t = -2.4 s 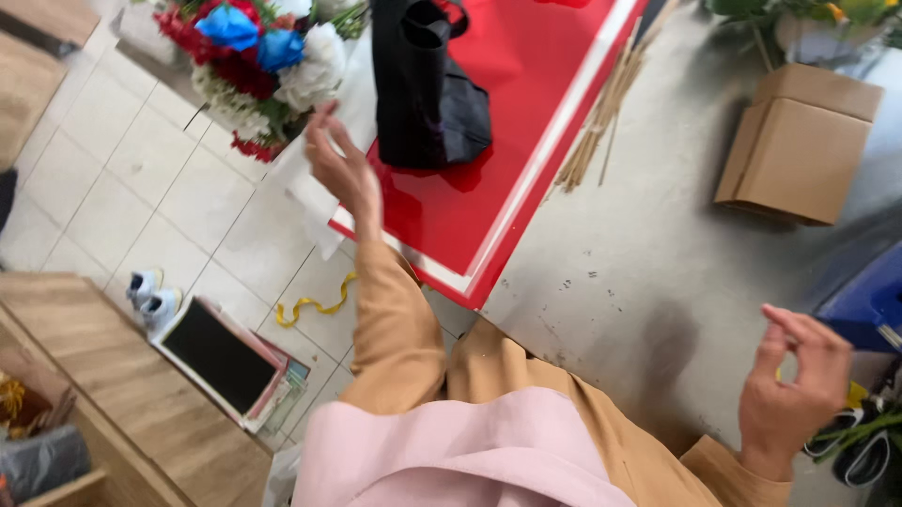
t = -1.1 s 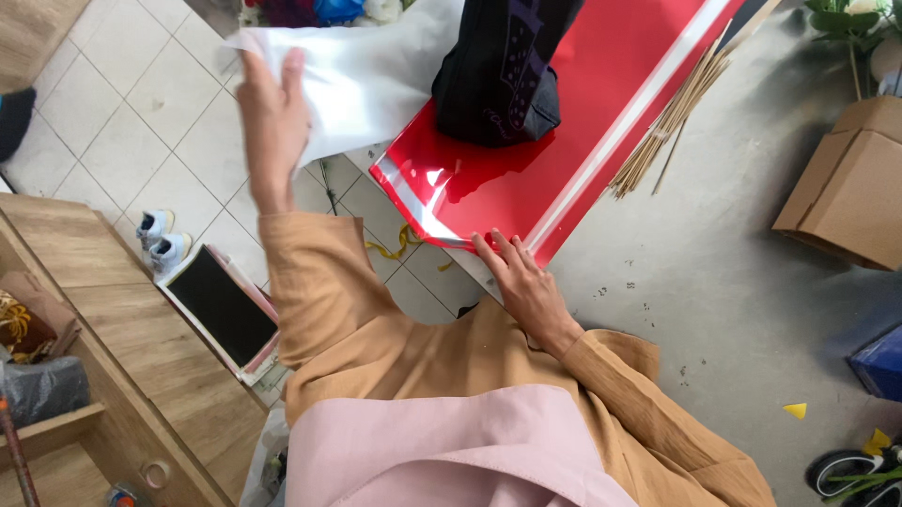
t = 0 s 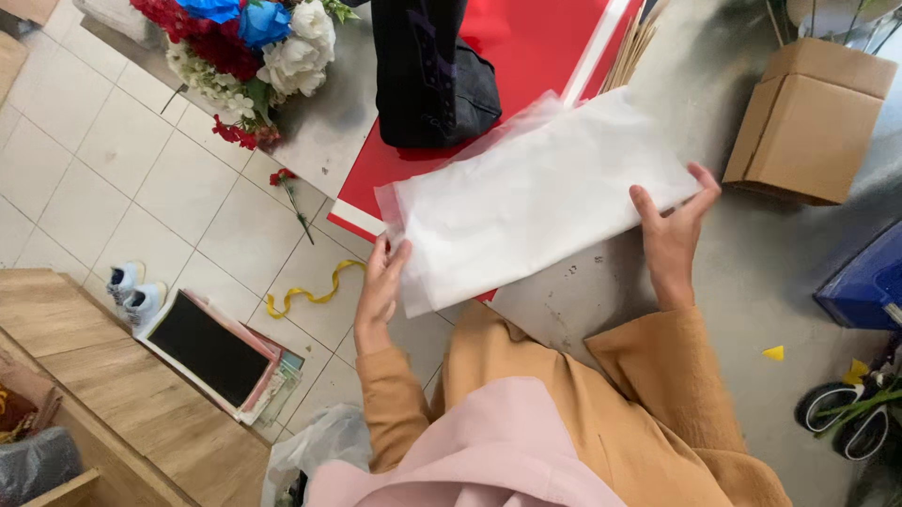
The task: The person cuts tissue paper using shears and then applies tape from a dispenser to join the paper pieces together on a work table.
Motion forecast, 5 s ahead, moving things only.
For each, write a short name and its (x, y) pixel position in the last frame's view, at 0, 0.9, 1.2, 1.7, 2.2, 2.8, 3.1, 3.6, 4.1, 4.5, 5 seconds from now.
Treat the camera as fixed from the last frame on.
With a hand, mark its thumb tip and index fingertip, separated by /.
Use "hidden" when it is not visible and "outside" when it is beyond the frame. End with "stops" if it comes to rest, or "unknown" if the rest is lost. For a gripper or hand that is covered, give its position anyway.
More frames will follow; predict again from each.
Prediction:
folded stack of white tissue paper: (536, 201) (557, 203) (567, 202) (530, 197) (560, 239) (541, 221) (551, 216) (591, 214) (590, 216) (594, 212) (580, 209)
thin translucent white tissue sheets: hidden hidden hidden (624, 278) (616, 310) (679, 285) (833, 259) stops
left hand: (401, 245)/(393, 227) (451, 240)/(439, 218) (464, 226)/(459, 221) (445, 243)/(435, 228) (496, 241)/(467, 208) (479, 173)/(477, 171) (508, 193)/(482, 219) (587, 230)/(589, 196) (557, 238)/(570, 216) (542, 226)/(563, 211) (550, 314)/(552, 271)
right hand: (636, 185)/(697, 168) (476, 229)/(477, 236) (481, 247)/(493, 243) (632, 316)/(669, 303) (616, 303)/(658, 281) (761, 291)/(769, 300) (755, 307)/(796, 305) (564, 293)/(590, 290) (550, 318)/(588, 297) (562, 310)/(561, 302) (563, 295)/(557, 298)

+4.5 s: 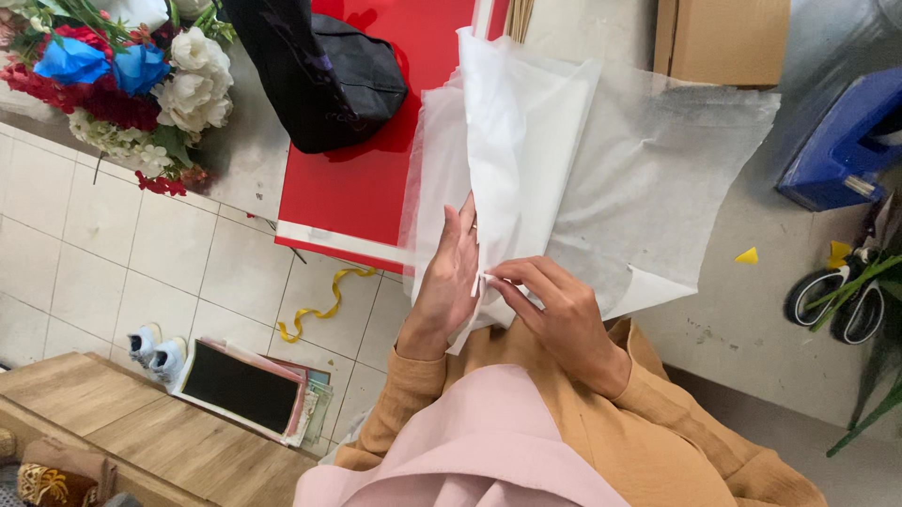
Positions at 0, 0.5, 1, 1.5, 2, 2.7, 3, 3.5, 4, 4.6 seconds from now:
folded stack of white tissue paper: (505, 176) (501, 175) (484, 204) (499, 209) (484, 203) (474, 187) (378, 175) (279, 183) (300, 187) (295, 196)
thin translucent white tissue sheets: (662, 183) (662, 183) (641, 209) (657, 226) (644, 220) (635, 216) (617, 210) (611, 209) (643, 214) (654, 208)
left hand: (445, 207)/(478, 182) (497, 288)/(492, 244) (397, 223)/(393, 220) (436, 231)/(413, 197) (419, 180)/(424, 197) (512, 241)/(504, 236) (320, 238)/(332, 237) (279, 242)/(265, 217) (301, 209)/(260, 205) (491, 205)/(474, 201)
right hand: (495, 284)/(492, 276) (498, 267)/(494, 271) (690, 274)/(701, 289) (694, 309)/(735, 287) (703, 211)/(697, 218) (676, 241)/(719, 255) (712, 234)/(738, 243) (716, 226)/(775, 214) (767, 210)/(828, 195) (780, 217)/(856, 200)

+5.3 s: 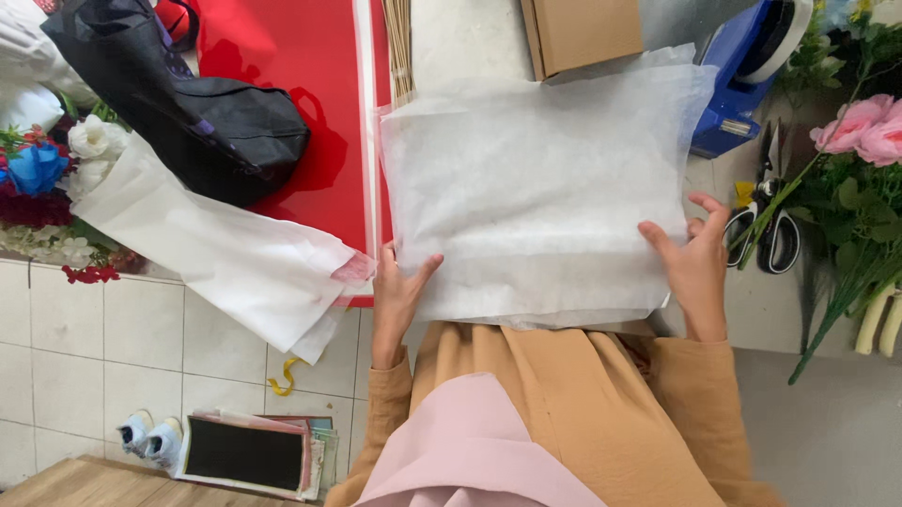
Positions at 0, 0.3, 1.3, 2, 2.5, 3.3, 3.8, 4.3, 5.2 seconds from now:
thin translucent white tissue sheets: (538, 197) (544, 198) (550, 151) (457, 181) (448, 188) (463, 187) (467, 178) (461, 189) (490, 154)
left hand: (443, 254)/(404, 239) (388, 151)/(387, 127) (424, 223)/(446, 214) (424, 233)/(450, 227) (427, 225)/(422, 218) (422, 150)/(391, 159) (517, 125)/(508, 119) (383, 144)/(398, 150) (552, 77)/(549, 85)
right hand: (644, 226)/(695, 201) (676, 110)/(718, 61) (673, 179)/(681, 125) (456, 238)/(404, 192) (452, 231)/(442, 185) (557, 218)/(547, 202) (499, 169)/(535, 115) (520, 149)/(527, 156) (429, 272)/(414, 247)

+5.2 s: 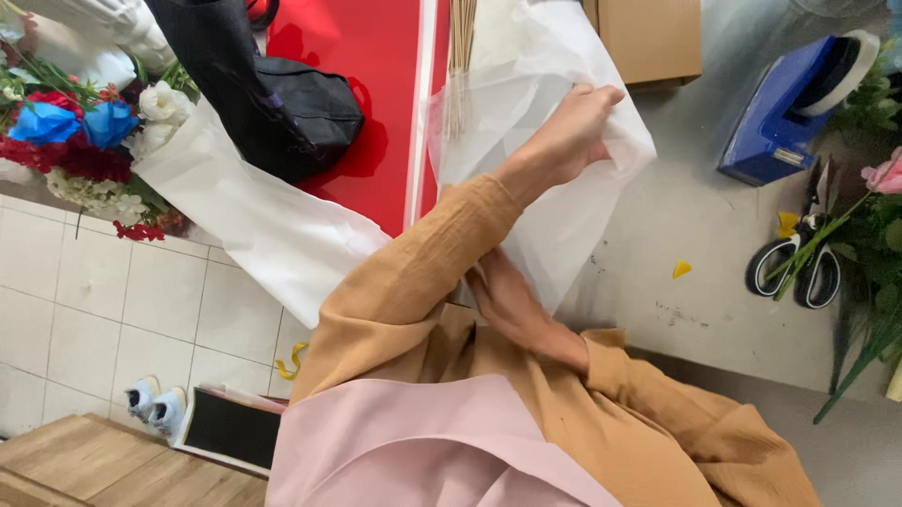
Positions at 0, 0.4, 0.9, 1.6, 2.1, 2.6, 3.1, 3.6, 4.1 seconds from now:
thin translucent white tissue sheets: (550, 162) (576, 162) (574, 175) (581, 172) (582, 183) (565, 182) (571, 187) (599, 178) (599, 178)
left hand: (616, 96)/(612, 103) (616, 89)/(584, 71) (541, 132)/(563, 135) (546, 102)/(574, 103) (508, 118)/(531, 120) (488, 135)/(490, 139) (485, 88)/(479, 70) (549, 130)/(549, 99) (612, 180)/(616, 136)
right hand: (473, 269)/(460, 243) (548, 195)/(552, 168) (573, 226)/(572, 215) (576, 189)/(564, 180) (677, 257)/(628, 223) (585, 274)/(593, 254) (611, 273)/(606, 260) (710, 304)/(684, 313) (591, 223)/(609, 185)

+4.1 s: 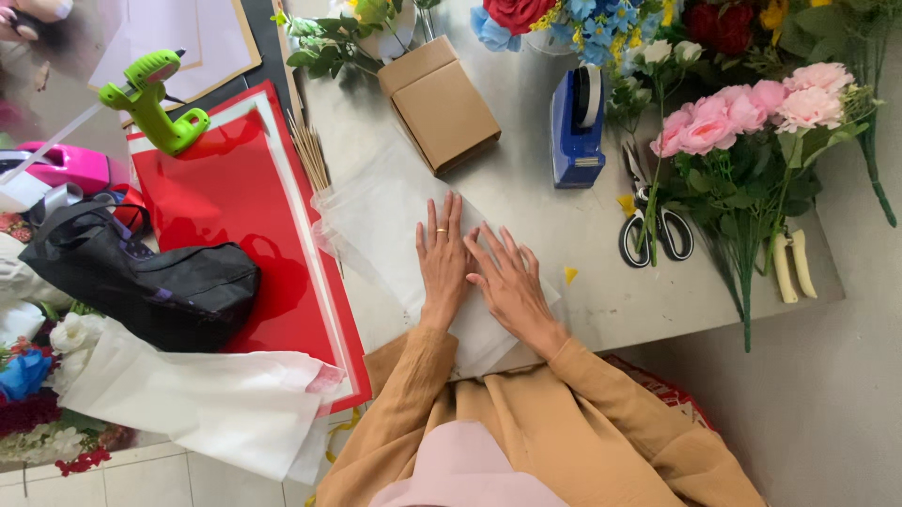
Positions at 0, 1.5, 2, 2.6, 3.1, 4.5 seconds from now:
thin translucent white tissue sheets: (423, 246) (415, 240) (449, 170) (441, 157) (419, 141) (437, 162)
left hand: (476, 230)/(459, 198) (435, 296)/(489, 282) (431, 262)/(448, 252) (416, 237)/(443, 217) (420, 246)/(436, 227) (427, 259)/(445, 245)
right hand: (468, 274)/(467, 238) (405, 210)/(421, 198) (470, 167)/(488, 167) (441, 157)/(444, 144) (464, 154)/(463, 126) (874, 103)/(873, 101)

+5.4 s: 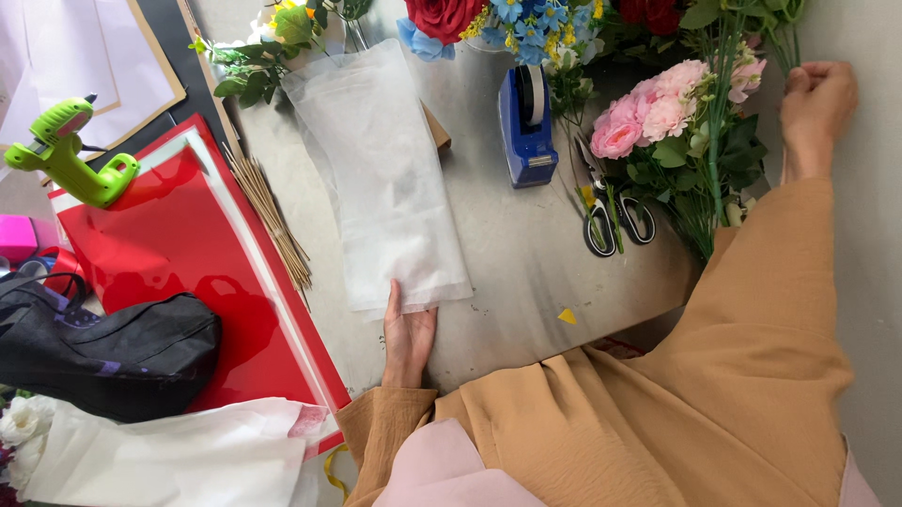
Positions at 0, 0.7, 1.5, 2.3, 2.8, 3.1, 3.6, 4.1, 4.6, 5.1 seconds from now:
black and white handled scissors: (607, 204) (607, 204) (607, 204) (607, 204) (604, 199) (630, 196) (670, 205) (671, 254) (554, 266) (540, 261)
left hand: (393, 280)/(409, 261) (392, 280)/(409, 260) (394, 283)/(411, 268) (400, 280)/(420, 265) (403, 283)/(422, 266) (409, 283)/(425, 270) (407, 284)/(424, 270) (414, 279)/(431, 269) (411, 284)/(429, 271) (408, 285)/(426, 272)
right hand: (802, 67)/(803, 68) (797, 73)/(790, 78) (821, 55)/(807, 85) (621, 222)/(629, 218) (624, 238)/(627, 211) (676, 214)/(667, 206) (731, 216)/(723, 205) (707, 279)/(681, 290) (557, 295)/(544, 304) (559, 251)/(568, 247)

